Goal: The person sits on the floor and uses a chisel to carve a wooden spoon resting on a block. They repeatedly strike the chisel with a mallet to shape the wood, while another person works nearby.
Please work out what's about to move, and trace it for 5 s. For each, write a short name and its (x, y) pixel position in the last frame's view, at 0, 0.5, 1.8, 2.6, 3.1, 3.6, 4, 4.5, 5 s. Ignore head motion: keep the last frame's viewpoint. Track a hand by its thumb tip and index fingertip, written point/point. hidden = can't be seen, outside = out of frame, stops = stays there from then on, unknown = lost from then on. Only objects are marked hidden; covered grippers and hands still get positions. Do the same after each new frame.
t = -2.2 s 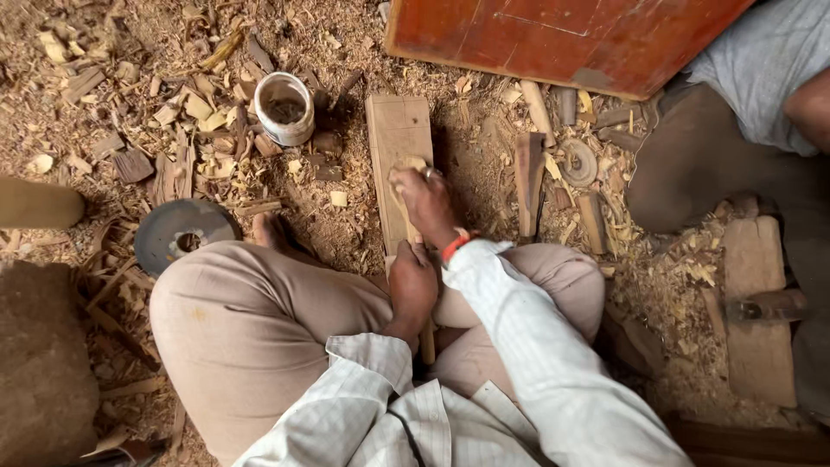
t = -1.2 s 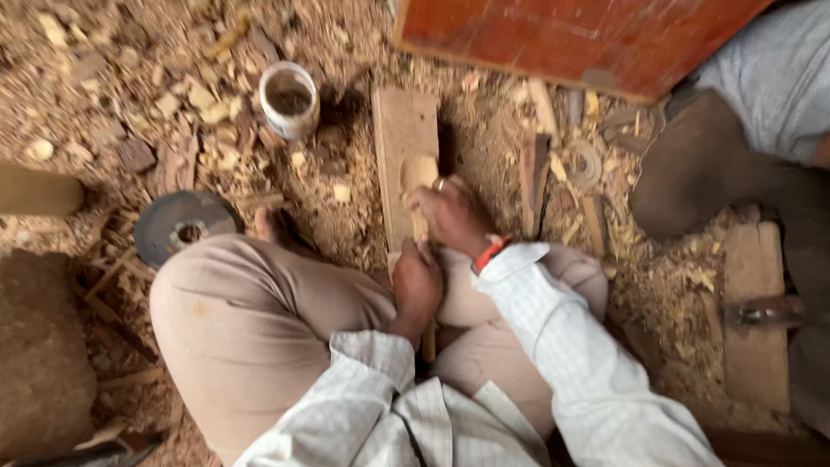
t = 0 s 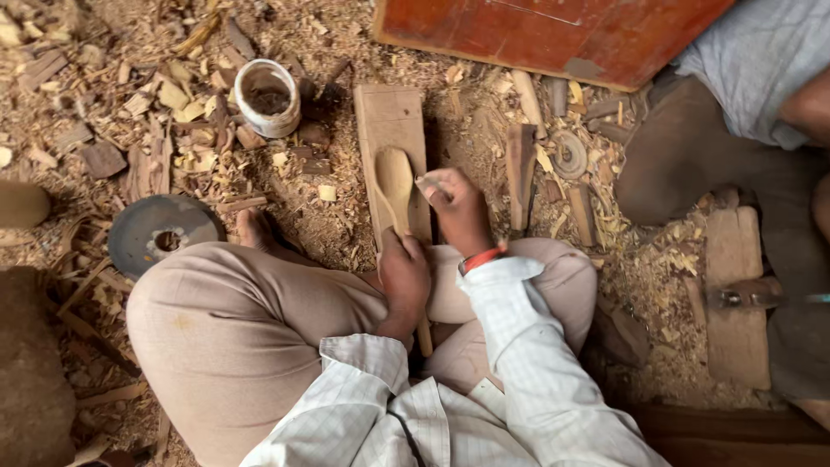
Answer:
small piece of sandpaper: (425, 184) (428, 187) (417, 186) (416, 172) (440, 178) (417, 203) (418, 185) (416, 215) (413, 185)
right hand: (426, 190)/(425, 178) (419, 183)/(421, 178) (415, 182)/(417, 179) (420, 183)/(419, 177) (438, 169)/(442, 158) (414, 200)/(414, 187) (414, 197)/(412, 188) (409, 193)/(409, 180) (415, 198)/(416, 186)

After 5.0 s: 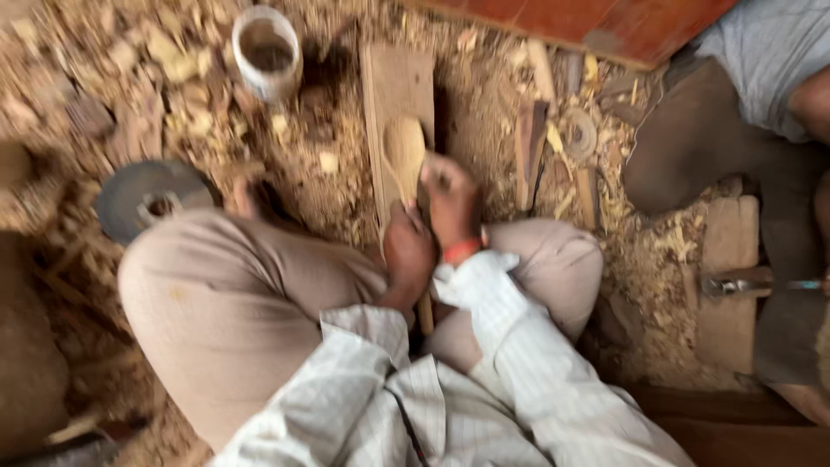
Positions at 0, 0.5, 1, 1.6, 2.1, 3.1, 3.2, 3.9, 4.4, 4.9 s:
wooden spoon: (407, 189) (409, 193) (409, 209) (408, 209) (408, 196) (411, 203) (413, 199) (410, 211) (415, 196) (414, 200)
small piece of sandpaper: (427, 169) (431, 171) (423, 195) (424, 193) (424, 185) (470, 155) (444, 170) (423, 191) (442, 171) (457, 160)
right hand: (427, 183)/(429, 170) (436, 185)/(428, 180) (431, 181)/(422, 173) (433, 183)/(417, 177) (440, 190)/(428, 185) (461, 161)/(461, 149) (444, 186)/(442, 174) (423, 190)/(418, 171) (439, 176)/(438, 167) (469, 161)/(463, 154)

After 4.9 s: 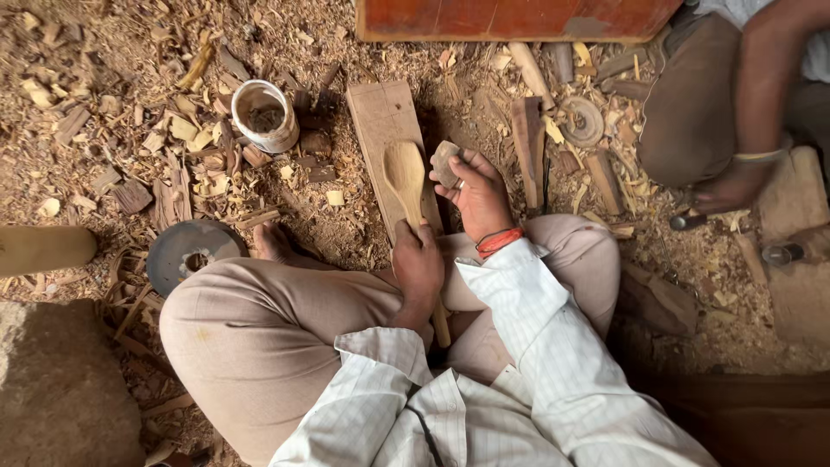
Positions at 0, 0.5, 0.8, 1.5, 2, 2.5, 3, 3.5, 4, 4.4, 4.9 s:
small piece of sandpaper: (445, 163) (403, 173) (398, 164) (403, 168) (414, 184) (407, 173) (401, 179) (418, 182) (418, 164) (413, 159) (418, 157)
right hand: (456, 162)/(450, 156) (409, 179)/(398, 177) (418, 176)/(398, 172) (420, 172)/(409, 177) (413, 184)/(407, 185) (414, 179)/(407, 179) (417, 189)/(404, 187) (415, 174)/(435, 160) (420, 168)/(435, 165) (413, 165)/(424, 164) (415, 167)/(427, 167)

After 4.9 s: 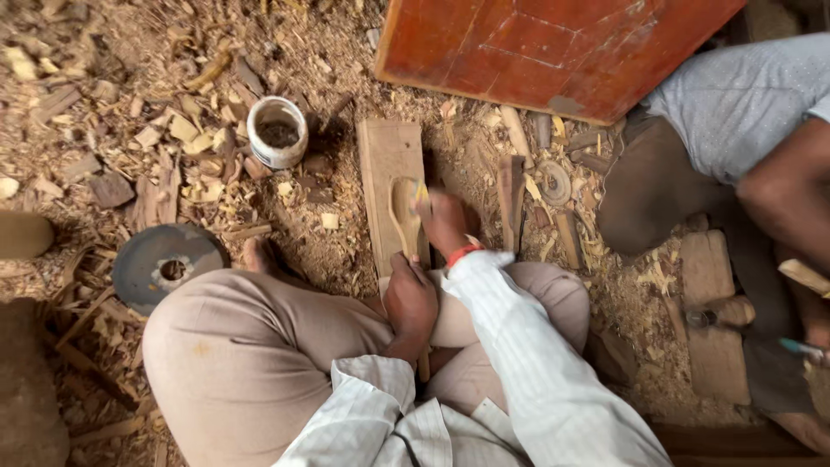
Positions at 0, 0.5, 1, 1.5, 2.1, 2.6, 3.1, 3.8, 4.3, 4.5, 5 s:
wooden spoon: (410, 244) (413, 247) (411, 252) (416, 257) (413, 254) (416, 253) (432, 244) (378, 264) (371, 263) (376, 253) (366, 245)
small piece of sandpaper: (420, 198) (420, 214) (418, 203) (423, 226) (420, 211) (424, 227) (432, 264) (395, 220) (392, 224) (392, 208) (393, 198)
left hand: (416, 260)/(411, 267) (418, 262)/(412, 269) (419, 265)/(414, 272) (419, 268)/(414, 272) (418, 265)/(415, 273) (419, 266)/(415, 270) (437, 287)/(442, 252) (404, 221)/(386, 217) (402, 215)/(381, 219) (402, 204)/(381, 209) (405, 197)/(386, 198)
right hand: (416, 208)/(426, 209) (407, 215)/(412, 216) (415, 211)/(422, 215) (409, 222)/(413, 224) (415, 210)/(420, 213) (416, 229)/(425, 232) (426, 280)/(432, 274) (379, 264)/(388, 270) (373, 273)/(386, 272) (371, 268)/(385, 273) (364, 262)/(367, 262)

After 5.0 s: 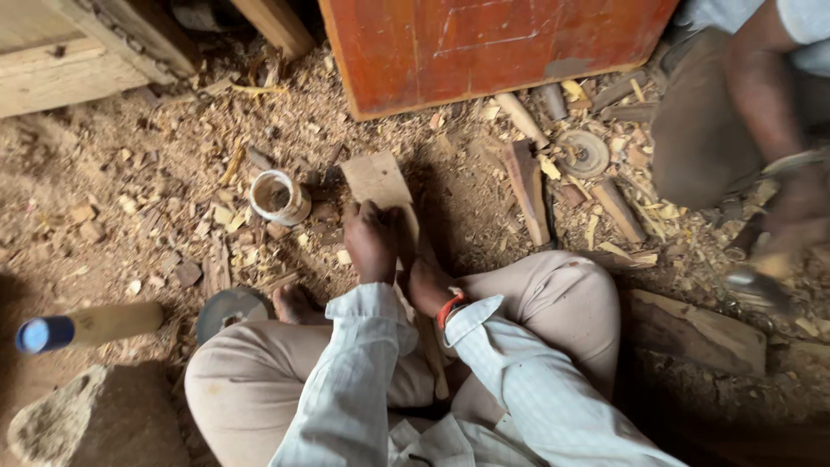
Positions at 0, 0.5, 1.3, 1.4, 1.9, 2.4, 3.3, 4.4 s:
small piece of sandpaper: (386, 217) (396, 228) (395, 225) (398, 232) (399, 221) (397, 211) stops
left hand: (397, 212)/(380, 219) (403, 215)/(386, 220) (407, 219)/(388, 224) (408, 227)/(389, 230) (407, 219)/(389, 222) (401, 207)/(385, 210) (402, 209)/(385, 216) (379, 248)/(399, 212)
right hand: (405, 273)/(414, 270) (401, 266)/(405, 261) (401, 268)/(411, 265) (399, 270)/(412, 265) (398, 275)/(405, 273) (396, 266)/(407, 260) (396, 271)/(409, 269) (391, 262)/(408, 257)

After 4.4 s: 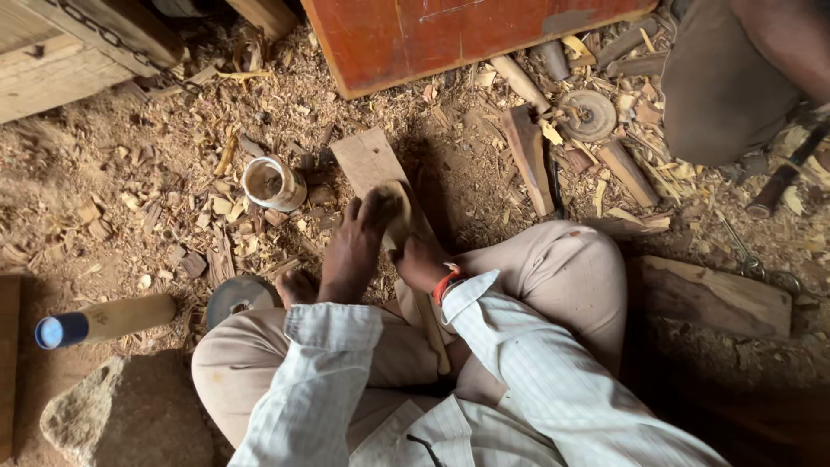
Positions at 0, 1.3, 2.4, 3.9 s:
left hand: (372, 240)/(389, 201) (405, 236)/(392, 226) (400, 240)/(392, 226) (395, 231)/(392, 225)
right hand: (390, 252)/(408, 246) (405, 261)/(406, 252) (399, 264)/(402, 254) (392, 262)/(392, 253)

